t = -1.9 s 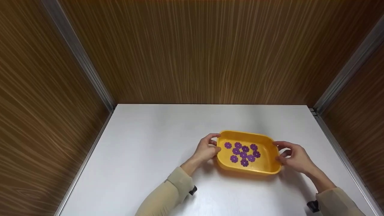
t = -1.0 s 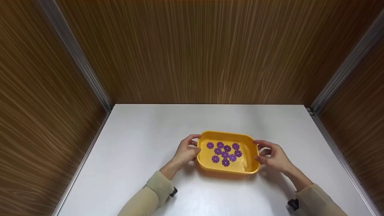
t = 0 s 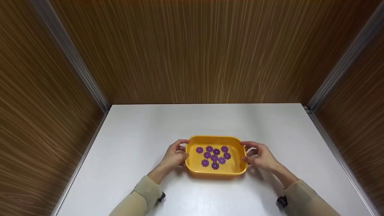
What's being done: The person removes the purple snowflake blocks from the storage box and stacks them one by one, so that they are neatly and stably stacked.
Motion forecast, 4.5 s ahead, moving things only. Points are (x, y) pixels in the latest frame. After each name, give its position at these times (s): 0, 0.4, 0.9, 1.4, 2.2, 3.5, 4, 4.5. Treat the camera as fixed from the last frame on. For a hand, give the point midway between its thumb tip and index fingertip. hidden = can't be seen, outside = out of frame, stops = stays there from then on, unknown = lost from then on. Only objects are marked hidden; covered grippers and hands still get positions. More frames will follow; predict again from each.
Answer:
right hand: (244, 151) (244, 150) (245, 147) (237, 149) (225, 159) (225, 161) (225, 158) (229, 155)

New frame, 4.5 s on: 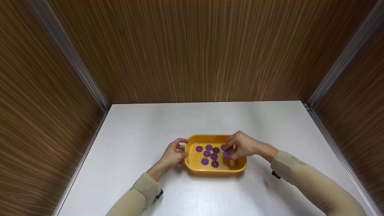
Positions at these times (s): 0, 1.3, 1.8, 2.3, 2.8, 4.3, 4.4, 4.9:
purple snowflake block: (227, 154) (246, 148) (253, 147) (258, 150) (261, 152) (261, 153) (261, 153) hidden
right hand: (228, 153) (247, 148) (255, 147) (260, 149) (262, 152) (262, 152) (262, 151) (255, 149)

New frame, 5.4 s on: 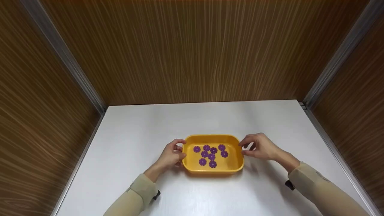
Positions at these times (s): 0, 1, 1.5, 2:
right hand: (243, 149) (227, 150) (226, 154) (225, 157)

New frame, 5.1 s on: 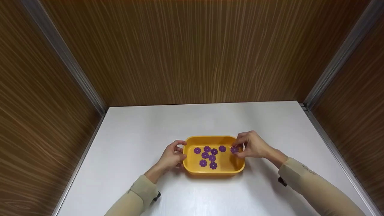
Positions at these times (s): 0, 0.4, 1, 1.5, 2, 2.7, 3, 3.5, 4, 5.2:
purple snowflake block: (235, 149) (239, 149) (249, 150) (258, 151) stops
right hand: (237, 149) (240, 149) (251, 150) (259, 151) (262, 153) (260, 154) (260, 154) (259, 152) (256, 142) (230, 146)

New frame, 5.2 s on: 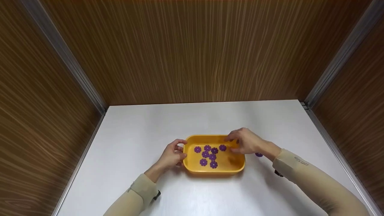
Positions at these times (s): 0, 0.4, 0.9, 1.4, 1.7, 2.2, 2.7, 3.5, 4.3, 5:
purple snowflake block: (223, 148) (223, 148) (223, 148) (223, 151) (221, 153) (222, 154) (224, 151) (232, 147) (246, 147) (256, 147)
right hand: (230, 144) (226, 148) (225, 151) (223, 152) (224, 153) (224, 155) (225, 151) (234, 147) (250, 147) (258, 147)

